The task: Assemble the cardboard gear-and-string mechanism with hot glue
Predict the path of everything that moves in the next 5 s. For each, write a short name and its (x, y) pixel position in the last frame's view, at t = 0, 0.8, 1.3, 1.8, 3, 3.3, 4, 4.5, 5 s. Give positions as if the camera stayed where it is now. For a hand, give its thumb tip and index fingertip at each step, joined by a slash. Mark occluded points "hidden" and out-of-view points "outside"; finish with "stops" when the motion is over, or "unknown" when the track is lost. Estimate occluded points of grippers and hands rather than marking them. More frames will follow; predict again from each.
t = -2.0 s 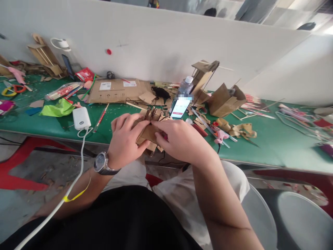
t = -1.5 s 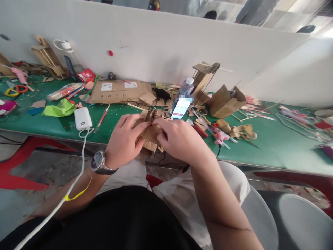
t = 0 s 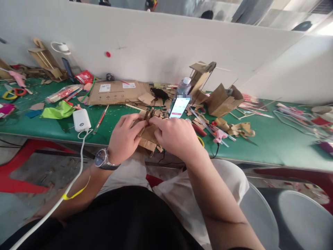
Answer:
cardboard gear mechanism with wooden axle: (148, 133) (148, 132) (147, 132) (146, 132) (145, 128) stops
left hand: (135, 132)/(149, 123) (136, 133)/(147, 123) (136, 133)/(147, 123) (137, 132)/(147, 123) (150, 139)/(144, 140) (150, 139)/(142, 142) (153, 140)/(146, 138) (152, 139)/(145, 139) (151, 138)/(144, 140)

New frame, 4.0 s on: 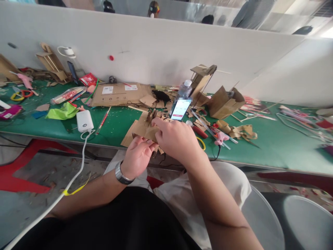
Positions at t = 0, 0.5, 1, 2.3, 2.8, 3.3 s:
left hand: (154, 141)/(147, 138) (153, 140)/(145, 140) (152, 139)/(144, 141) (147, 137)/(142, 134) (148, 133)/(153, 129) (148, 136)/(142, 139)
right hand: (163, 129)/(156, 125) (163, 129)/(157, 125) (162, 131)/(156, 127) (158, 129)/(154, 130) (154, 127)/(152, 128) (154, 129)/(151, 130)

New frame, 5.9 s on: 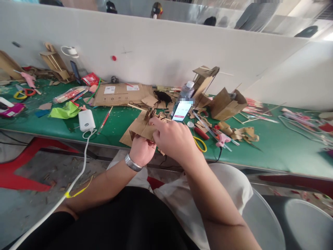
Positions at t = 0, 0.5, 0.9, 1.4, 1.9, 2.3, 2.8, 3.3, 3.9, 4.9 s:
cardboard gear mechanism with wooden axle: (144, 126) (143, 127) (147, 127) (147, 127) (148, 126) (151, 130) stops
red utility knife: (200, 132) (200, 132) (200, 132) (200, 132) (208, 116) (189, 124) (185, 126) (182, 126) (173, 115) (173, 115)
right hand: (160, 130)/(154, 125) (160, 130)/(153, 127) (217, 128)/(214, 130) (197, 130)/(198, 126) (209, 117)/(204, 114) (180, 124)/(175, 124) (178, 125)/(171, 124) (177, 126)/(168, 126) (162, 118)/(163, 109) (163, 117)/(163, 112)

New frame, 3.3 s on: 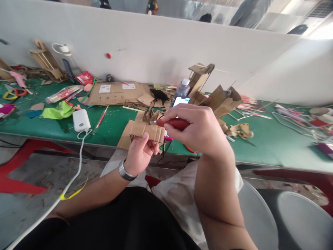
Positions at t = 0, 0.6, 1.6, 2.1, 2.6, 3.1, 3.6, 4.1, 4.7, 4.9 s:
red utility knife: (175, 124) (166, 112) (166, 113) (223, 96) (211, 124) hidden hidden hidden hidden hidden
black string: (160, 119) (160, 119) (160, 119) (160, 119) (160, 119) (160, 119) (162, 121) (144, 109) (145, 111) (146, 112)
left hand: (149, 132)/(151, 139) (148, 131)/(152, 136) (152, 132)/(147, 131) (151, 131)/(147, 137) (151, 138)/(146, 146) (148, 144)/(148, 148) (139, 145)/(141, 146) (140, 144)/(142, 145) (138, 146)/(140, 142) (142, 144)/(141, 143)
right hand: (171, 124)/(162, 124) (157, 116)/(157, 106) (157, 115)/(157, 109) (220, 92)/(233, 89) (199, 127)/(204, 126) (179, 123)/(179, 120) (164, 122)/(167, 122) (148, 107)/(152, 108) (151, 109)/(153, 110) (152, 114)/(153, 113)

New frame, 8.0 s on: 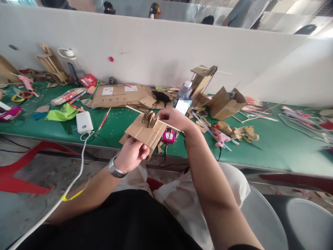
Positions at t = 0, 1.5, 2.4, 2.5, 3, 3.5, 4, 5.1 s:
black string: (157, 117) (167, 117) (163, 118) (164, 117) (173, 118) (176, 115) (179, 114) (173, 88)
left hand: (151, 139)/(142, 144) (143, 145)/(141, 149) (138, 147)/(137, 149) (138, 148)/(136, 149) (138, 153)/(136, 158) (141, 153)/(138, 157) (140, 161)/(139, 163) (124, 143)/(123, 147)
right hand: (158, 122)/(159, 123) (162, 107)/(165, 110) (158, 114)/(160, 110) (160, 114)/(161, 110) (167, 111)/(168, 108) (175, 109)/(176, 106) (181, 111)/(179, 108) (181, 102)/(171, 75)

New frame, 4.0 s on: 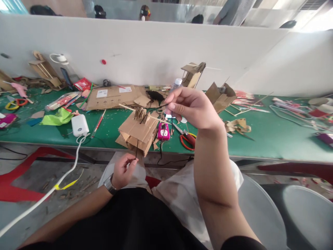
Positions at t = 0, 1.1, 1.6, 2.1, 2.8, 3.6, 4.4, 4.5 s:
black string: (165, 108) (156, 84) (141, 91) (145, 101) (151, 100) (165, 105) (136, 138) (136, 138)
left hand: (136, 158)/(136, 160) (118, 141)/(118, 145) (131, 147)/(129, 152) (138, 152)/(136, 156) (135, 151)/(135, 153) (135, 144)/(136, 142) stops
right hand: (165, 105)/(166, 103) (164, 96)/(155, 71) (155, 107)/(140, 83) (149, 96)/(146, 96) (161, 97)/(152, 99) (179, 99)/(175, 100) (141, 159)/(132, 145) (140, 159)/(132, 145)

